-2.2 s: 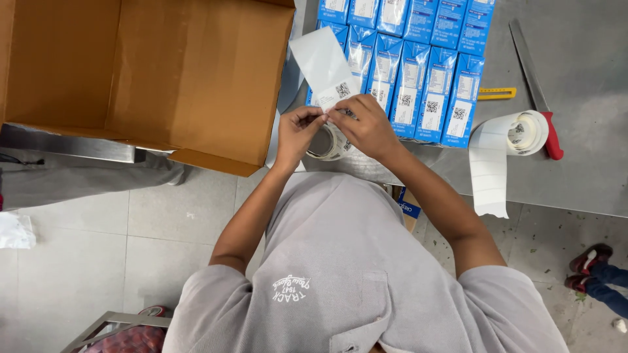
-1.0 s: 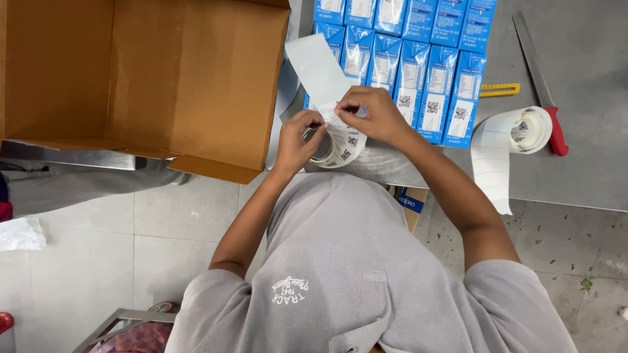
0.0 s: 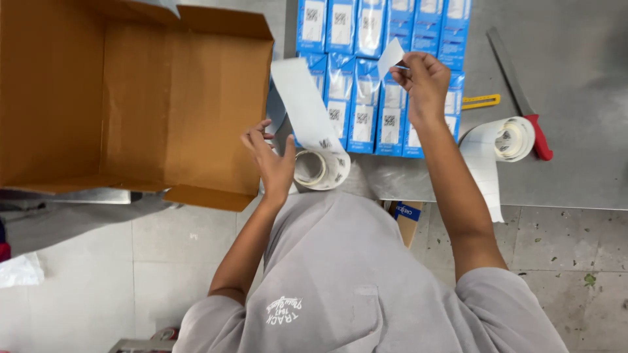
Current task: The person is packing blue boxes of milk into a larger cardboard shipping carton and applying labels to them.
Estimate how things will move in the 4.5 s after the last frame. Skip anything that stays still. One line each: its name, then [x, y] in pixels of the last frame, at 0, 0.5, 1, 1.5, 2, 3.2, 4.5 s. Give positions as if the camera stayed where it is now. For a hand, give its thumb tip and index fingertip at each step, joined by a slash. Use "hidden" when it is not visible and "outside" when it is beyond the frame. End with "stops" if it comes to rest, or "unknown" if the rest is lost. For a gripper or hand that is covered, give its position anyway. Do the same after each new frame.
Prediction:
roll of QR labels with long backing strip: [320, 168] [320, 168] [320, 168] [320, 168] [318, 163] [323, 172] [331, 161]
white QR code sticker: [391, 59] [363, 68] [384, 38] [388, 47] [398, 45] stops
white QR code sticker: hidden hidden hidden hidden hidden [324, 133] [411, 77]
left hand: [297, 134]/[282, 122] [368, 52]/[368, 47] [390, 23]/[396, 4] [355, 23]/outside [285, 155]/[279, 146] [317, 147]/[317, 141] [409, 72]/[400, 74]
right hand: [408, 56]/[403, 60] [380, 83]/[381, 81] [392, 53]/[394, 47] [375, 64]/[384, 31] [328, 135]/[335, 111] [325, 146]/[322, 138] [418, 96]/[418, 92]

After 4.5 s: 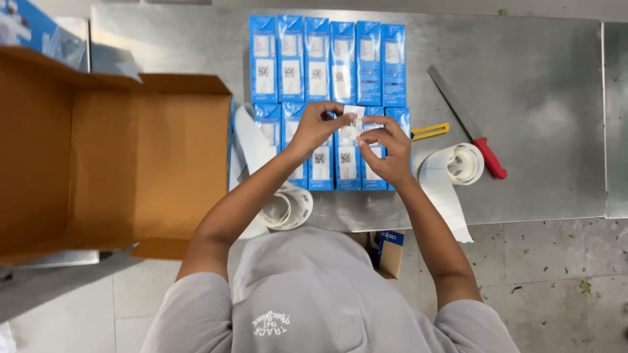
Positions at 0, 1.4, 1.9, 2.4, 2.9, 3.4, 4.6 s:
roll of QR labels with long backing strip: [287, 208] [291, 217] [288, 223] [286, 232] [294, 224] [297, 215] [297, 215]
white QR code sticker: [353, 123] [370, 96] stops
white QR code sticker: hidden hidden [280, 193] [278, 198] [297, 183] [351, 145] [404, 77]
left hand: [353, 116]/[347, 118] [261, 209]/[246, 196] [284, 202]/[281, 198] [280, 205]/[280, 198] [282, 206]/[278, 198] [336, 133]/[344, 146] [372, 63]/[372, 42]
right hand: [362, 139]/[361, 136] [289, 187]/[294, 180] [290, 184]/[297, 171] [291, 209]/[281, 199] [314, 173]/[312, 171] [370, 152]/[368, 149] [385, 102]/[392, 77]

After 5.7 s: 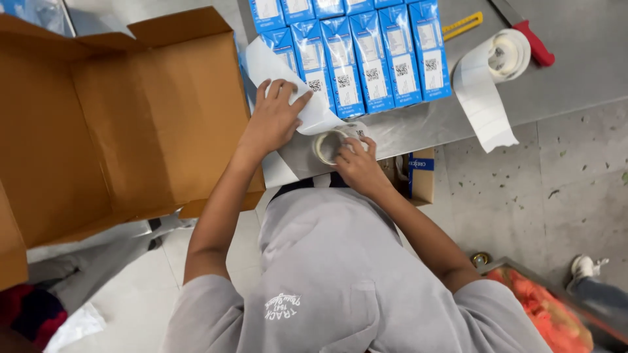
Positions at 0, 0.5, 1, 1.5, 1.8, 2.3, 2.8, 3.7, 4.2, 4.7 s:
roll of QR labels with long backing strip: [339, 145] [455, 143] [580, 61] [568, 44] [574, 40] [608, 39] [594, 17] stops
long knife with red handle: [510, 15] [510, 15] [510, 15] [510, 15] [510, 15] [510, 15] [510, 15] [590, 21] [582, 24] [582, 24]
yellow box cutter: [461, 26] [461, 26] [461, 26] [461, 26] [461, 26] [461, 26] [461, 26] [461, 26] [461, 26] [404, 49]
left hand: [296, 122]/[308, 98] [341, 142]/[357, 120] [364, 174]/[365, 164] outside [417, 51]/[421, 19] [299, 125]/[291, 114] [298, 130]/[292, 118] [310, 130]/[304, 117] [316, 131]/[311, 118] [318, 131]/[315, 119]
right hand: [334, 168]/[340, 164] [441, 157]/[453, 162] [567, 74]/[581, 75] [537, 51]/[555, 50] [547, 56]/[562, 47] [618, 42]/[614, 46] [595, 56]/[608, 57] [560, 50]/[569, 55] [512, 29]/[540, 8] [421, 43]/[415, 32]

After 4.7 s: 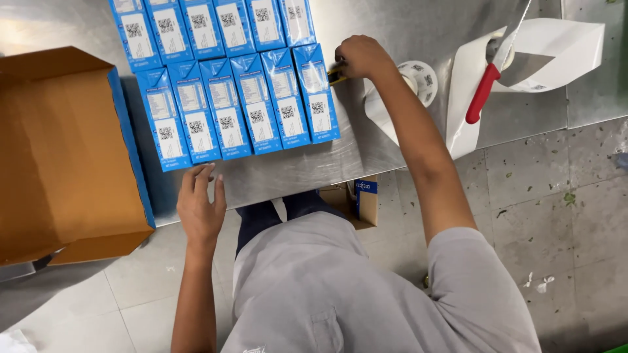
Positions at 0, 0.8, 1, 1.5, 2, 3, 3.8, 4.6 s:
yellow box cutter: [339, 74] [390, 85] [356, 88] stops
open cardboard shipping carton: [54, 165] [54, 165] [54, 165] [54, 165] [31, 140] [36, 137] [88, 142] [66, 131]
blue milk carton: [164, 121] [164, 121] [164, 121] [80, 120] [110, 103] [102, 222] outside outside
left hand: [219, 176]/[213, 166] [414, 263]/[426, 235] [291, 246]/[285, 216] outside outside [23, 231]/outside [39, 229]/outside [42, 222]/[17, 220]
right hand: [347, 71]/[341, 60] [383, 94]/[393, 66] [298, 102]/[306, 81] [105, 92]/[125, 61] [135, 79]/[148, 41] [140, 193]/[171, 180] outside [128, 71]/[170, 45]

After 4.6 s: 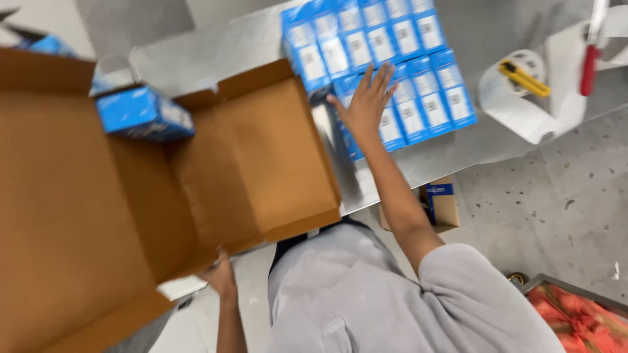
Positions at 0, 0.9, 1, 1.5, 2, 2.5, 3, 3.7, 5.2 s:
open cardboard shipping carton: [186, 176] [210, 181] [212, 183] [206, 190] [188, 198] [159, 214] [160, 207] [161, 204] [168, 203]
blue milk carton: [355, 118] [333, 116] [294, 129] [143, 163] [125, 159] stops
blue milk carton: [384, 111] [384, 111] [384, 111] [384, 111] [384, 111] [384, 111] [348, 124] [306, 144] [136, 188]
left hand: [219, 247]/[198, 248] [231, 251]/[202, 253] [229, 251]/[200, 255] [221, 254]/[193, 263] [215, 256]/[192, 261] [190, 269]/[173, 270] [195, 269]/[170, 274] [198, 267]/[163, 290] [198, 265]/[186, 266]
right hand: [326, 93]/[362, 66] [329, 132]/[350, 109] [299, 146]/[316, 111] [151, 177]/[153, 146] [173, 172]/[183, 127] [333, 153]/[334, 122] [340, 146]/[365, 119] [301, 174]/[308, 144] [338, 144]/[359, 113]

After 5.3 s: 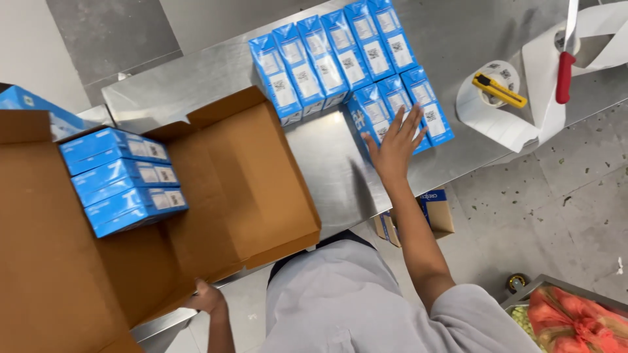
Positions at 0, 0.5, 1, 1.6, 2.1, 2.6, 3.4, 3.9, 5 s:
blue milk carton: [372, 118] [380, 118] [361, 129] [182, 228] [133, 236] [144, 238] stops
blue milk carton: [400, 108] [400, 108] [400, 108] [400, 108] [400, 108] [400, 108] [351, 146] [194, 249] [177, 261]
left hand: [195, 280]/[179, 281] [203, 278]/[185, 286] [207, 282]/[212, 287] [202, 276]/[197, 276] [208, 272]/[204, 272] [206, 274]/[202, 274] [209, 273]/[200, 274] [220, 266]/[189, 292] [210, 280]/[175, 307]
right hand: [359, 134]/[395, 109] [371, 136]/[397, 110] [345, 150]/[365, 126] [206, 225]/[197, 207] [172, 231]/[158, 200] [347, 98]/[381, 71] [319, 177]/[348, 149] [179, 281]/[178, 255] [406, 127]/[446, 103]

